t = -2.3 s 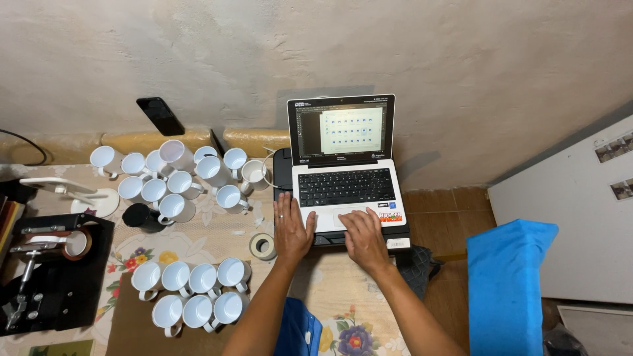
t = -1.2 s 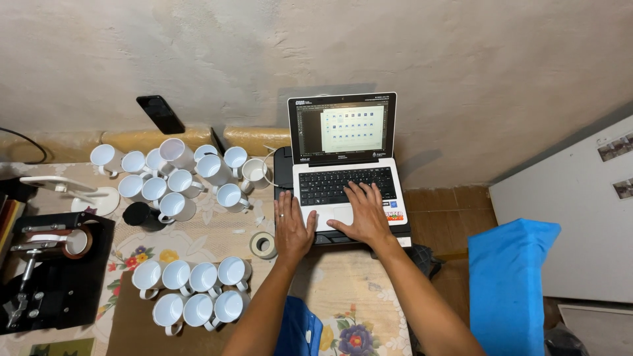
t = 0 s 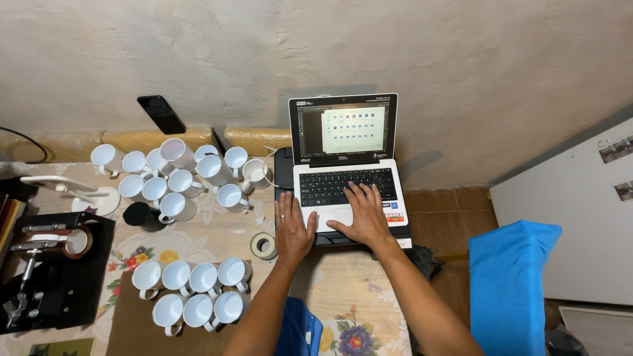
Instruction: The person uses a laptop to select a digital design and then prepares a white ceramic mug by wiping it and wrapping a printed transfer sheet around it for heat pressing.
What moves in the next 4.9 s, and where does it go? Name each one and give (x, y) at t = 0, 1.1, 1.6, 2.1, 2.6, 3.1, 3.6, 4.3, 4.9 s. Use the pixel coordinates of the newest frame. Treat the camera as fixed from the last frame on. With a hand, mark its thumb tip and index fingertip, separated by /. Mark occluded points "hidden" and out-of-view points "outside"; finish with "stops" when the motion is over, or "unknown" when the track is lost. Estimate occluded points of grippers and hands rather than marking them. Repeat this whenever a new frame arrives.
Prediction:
left hand: (316, 212)/(297, 200) (316, 212)/(297, 200) (316, 212)/(297, 200) (315, 213)/(296, 201) (312, 209)/(294, 198) (342, 209)/(328, 188) stops
right hand: (326, 223)/(344, 190) (357, 203)/(381, 183) (337, 236)/(350, 205) (340, 232)/(337, 214) (340, 231)/(344, 211) (340, 231)/(337, 213) (341, 232)/(357, 209) (342, 231)/(349, 212) (342, 231)/(347, 213)

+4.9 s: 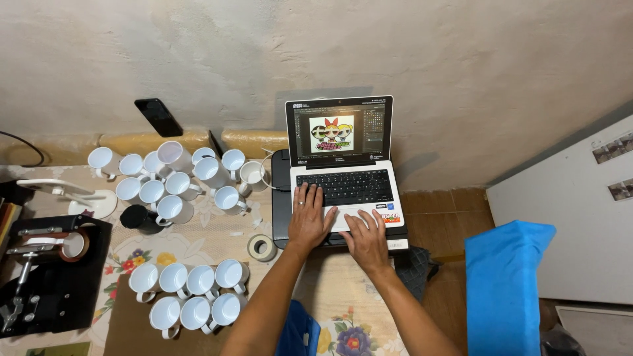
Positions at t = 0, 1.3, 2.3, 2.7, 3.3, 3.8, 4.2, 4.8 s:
right hand: (340, 231)/(344, 214) (349, 221)/(368, 192) (335, 233)/(339, 223) (335, 232)/(342, 225) (336, 233)/(346, 223) (360, 192)/(381, 175) (360, 192)/(378, 171) (342, 231)/(346, 205)

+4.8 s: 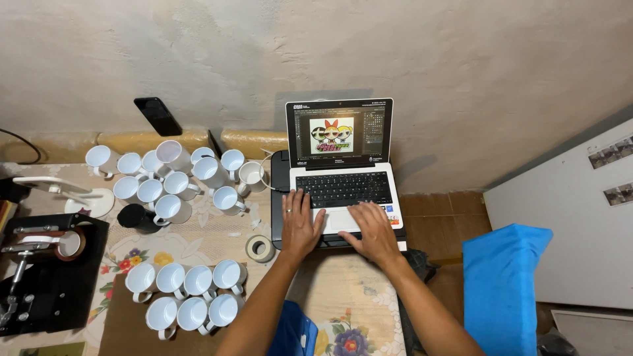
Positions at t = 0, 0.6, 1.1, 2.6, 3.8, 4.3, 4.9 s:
left hand: (325, 210)/(309, 196) (314, 216)/(298, 201) stops
right hand: (340, 233)/(345, 207) (338, 233)/(334, 223) (337, 233)/(333, 221) (341, 243)/(350, 210) (346, 234)/(330, 221) (355, 204)/(374, 184) (359, 196)/(378, 174)

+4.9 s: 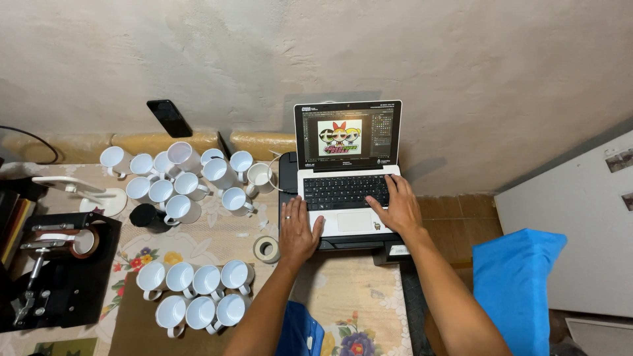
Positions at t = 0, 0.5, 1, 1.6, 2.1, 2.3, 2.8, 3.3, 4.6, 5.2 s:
left hand: (323, 217)/(305, 202) (323, 217)/(305, 201) (323, 218)/(305, 202) (322, 217)/(304, 202) (322, 217)/(304, 202) (322, 218)/(304, 203) (314, 235)/(301, 218) (313, 285)/(296, 265) (319, 211)/(303, 197) (318, 211)/(302, 197)
right hand: (367, 198)/(386, 176) (344, 240)/(347, 218) (349, 236)/(337, 223) (348, 236)/(360, 212) (346, 238)/(338, 219) (343, 237)/(336, 216) (335, 283)/(336, 261) (351, 250)/(348, 239) (349, 234)/(343, 216) (350, 234)/(349, 210)

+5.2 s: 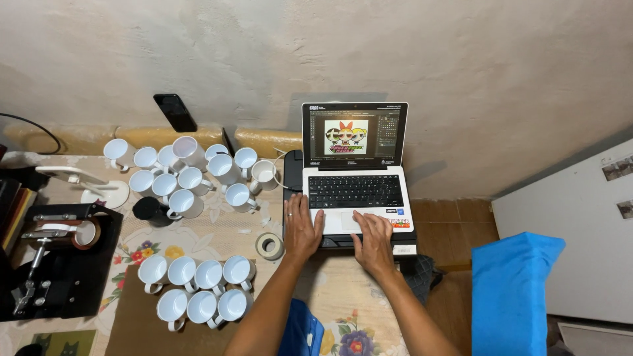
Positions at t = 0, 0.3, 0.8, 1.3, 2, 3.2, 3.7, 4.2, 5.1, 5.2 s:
left hand: (322, 211)/(307, 197) (324, 211)/(307, 197) (325, 235)/(290, 207) (322, 257)/(295, 213) (322, 237)/(301, 217) stops

